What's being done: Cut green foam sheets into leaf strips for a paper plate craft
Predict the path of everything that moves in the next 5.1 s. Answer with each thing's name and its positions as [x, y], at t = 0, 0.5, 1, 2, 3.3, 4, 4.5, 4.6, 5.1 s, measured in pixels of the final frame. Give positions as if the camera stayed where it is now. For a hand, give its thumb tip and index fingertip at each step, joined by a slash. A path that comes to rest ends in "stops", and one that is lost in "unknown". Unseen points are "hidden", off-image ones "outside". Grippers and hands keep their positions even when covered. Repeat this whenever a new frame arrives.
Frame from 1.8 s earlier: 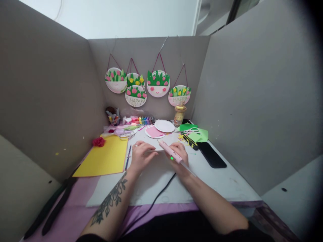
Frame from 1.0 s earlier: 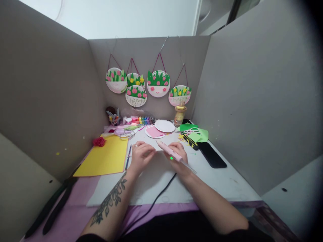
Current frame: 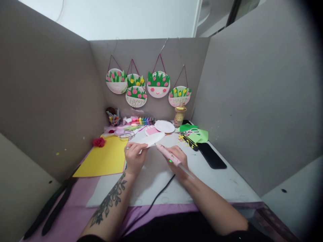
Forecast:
pink hot glue gun: [169, 155] [169, 154] [172, 152] [172, 152] [174, 150] [167, 157] [170, 154] [168, 155] [171, 152]
right hand: [165, 154]/[163, 153] [167, 153]/[164, 152] [168, 151]/[166, 151] [169, 151]/[167, 151] [170, 149]/[168, 150] [164, 154]/[161, 155] [167, 153]/[165, 153] [165, 154]/[163, 155] [167, 151]/[166, 151]

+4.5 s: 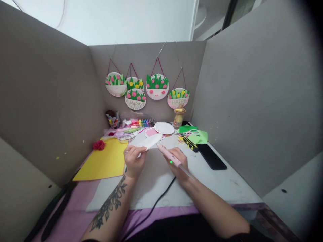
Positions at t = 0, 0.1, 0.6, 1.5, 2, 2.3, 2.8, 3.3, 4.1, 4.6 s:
pink hot glue gun: [169, 156] [168, 157] [171, 154] [178, 149] [174, 154] [173, 155] [173, 156] [172, 156] [174, 154] [176, 150]
white paper plate with half-plate pocket: [146, 142] [146, 142] [146, 142] [156, 146] [150, 145] [150, 145] [151, 146] [151, 146] [153, 147] [156, 147]
left hand: [146, 150]/[147, 150] [146, 149]/[147, 150] [146, 150]/[146, 150] [153, 154]/[153, 148] [148, 149]/[147, 148] [149, 150]/[148, 149] [149, 150]/[148, 149] [148, 149]/[147, 149] [150, 151]/[151, 151] [152, 153]/[151, 150]
right hand: [166, 155]/[164, 155] [164, 156]/[162, 157] [167, 153]/[165, 153] [171, 149]/[170, 146] [169, 151]/[169, 151] [168, 152]/[167, 153] [168, 152]/[166, 154] [168, 153]/[166, 154] [168, 153]/[168, 148] [170, 149]/[168, 147]

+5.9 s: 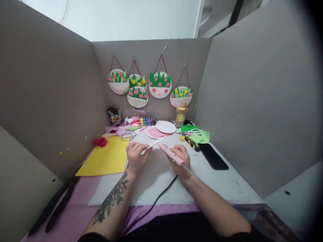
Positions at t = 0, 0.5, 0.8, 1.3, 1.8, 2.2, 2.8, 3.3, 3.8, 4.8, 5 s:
pink hot glue gun: [172, 155] [178, 148] [178, 148] [179, 149] [177, 151] [181, 148] [181, 148] [178, 152] [175, 158] [184, 147] [180, 150]
white paper plate with half-plate pocket: [153, 144] [159, 149] [159, 149] [159, 147] [159, 148] [159, 146] [159, 147] [159, 147] [156, 145] [159, 143] [158, 142]
right hand: [168, 153]/[167, 153] [173, 147]/[171, 145] [173, 148]/[171, 147] [173, 148]/[172, 148] [173, 150]/[172, 148] [175, 147]/[174, 146] [175, 147]/[174, 147] [174, 150]/[173, 148] [170, 153]/[167, 151] [177, 145]/[177, 143] [174, 148]/[173, 147]

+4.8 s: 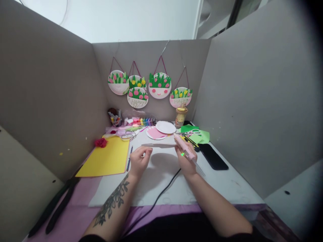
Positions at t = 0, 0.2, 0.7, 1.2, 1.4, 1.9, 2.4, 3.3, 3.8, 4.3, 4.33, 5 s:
pink hot glue gun: [184, 147] [180, 151] [179, 150] [173, 157] [172, 156] [171, 156] [169, 158] [168, 158] [171, 156] stops
white paper plate with half-plate pocket: [158, 144] [158, 143] [151, 143] [146, 142] [146, 143] [144, 143] [144, 143] [143, 143] stops
left hand: [149, 150]/[151, 152] [153, 149]/[152, 148] [151, 148]/[153, 149] [151, 147]/[151, 142] [151, 147]/[151, 143] [151, 147]/[150, 143] [152, 147]/[152, 145] [151, 148]/[152, 146] [150, 148]/[151, 144] stops
right hand: [177, 145]/[177, 144] [174, 148]/[173, 147] [173, 149]/[172, 147] [166, 153]/[165, 155] [167, 153]/[165, 155] [167, 154]/[165, 155] [165, 154]/[162, 155] [165, 154]/[162, 155] [167, 154]/[165, 155] stops

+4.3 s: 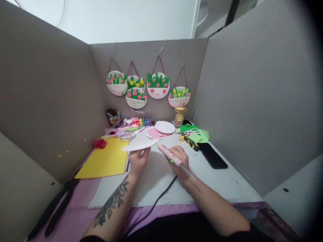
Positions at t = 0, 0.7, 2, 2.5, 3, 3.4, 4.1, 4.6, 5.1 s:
pink hot glue gun: [170, 155] [171, 154] [168, 157] [171, 152] [177, 149] [177, 151] stops
white paper plate with half-plate pocket: [140, 143] [141, 143] [142, 144] [140, 143] [153, 145] [156, 148] stops
left hand: [149, 148]/[150, 145] [149, 147]/[149, 144] [150, 148]/[151, 146] [147, 147]/[148, 145] [152, 148]/[153, 150] [150, 150]/[145, 143] [152, 151]/[143, 139] [152, 151]/[141, 141] [152, 151]/[142, 143]
right hand: [166, 153]/[165, 155] [167, 153]/[165, 154] [164, 154]/[161, 154] [168, 151]/[166, 152] [170, 149]/[169, 146] [173, 149]/[171, 147] [172, 151]/[169, 148] stops

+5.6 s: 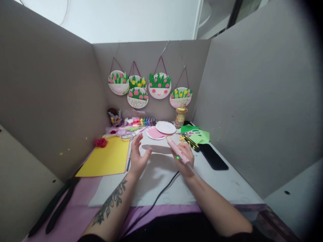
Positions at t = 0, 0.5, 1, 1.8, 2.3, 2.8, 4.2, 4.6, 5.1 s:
pink hot glue gun: [178, 151] [186, 146] [192, 140] [192, 140] [193, 140] [189, 142] [112, 154] stops
white paper plate with half-plate pocket: [158, 148] [163, 145] [168, 142] [168, 141] [167, 140] [164, 141] [150, 129] [160, 140] [158, 138]
left hand: [150, 149]/[140, 136] [140, 142]/[142, 148] [147, 146]/[146, 146] [136, 144]/[140, 147] [144, 146]/[143, 146] [153, 147]/[149, 149] [134, 136]/[137, 137] [147, 139]/[150, 135] [143, 140]/[145, 138]
right hand: [174, 151]/[173, 148] [179, 145]/[181, 144] [183, 141]/[186, 138] unknown

